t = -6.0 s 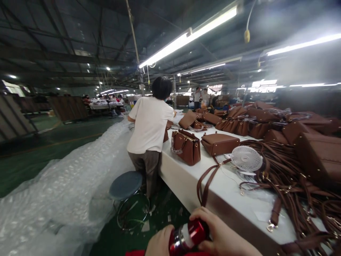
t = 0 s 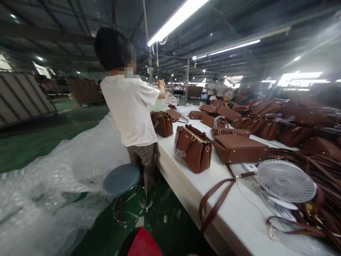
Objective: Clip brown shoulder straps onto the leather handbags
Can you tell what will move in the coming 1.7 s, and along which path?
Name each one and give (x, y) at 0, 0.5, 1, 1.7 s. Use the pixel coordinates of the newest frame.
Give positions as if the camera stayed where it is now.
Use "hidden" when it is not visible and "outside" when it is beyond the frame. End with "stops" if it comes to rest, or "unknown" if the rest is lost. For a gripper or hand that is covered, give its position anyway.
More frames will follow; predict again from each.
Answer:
black smartphone: hidden (178, 225) outside outside

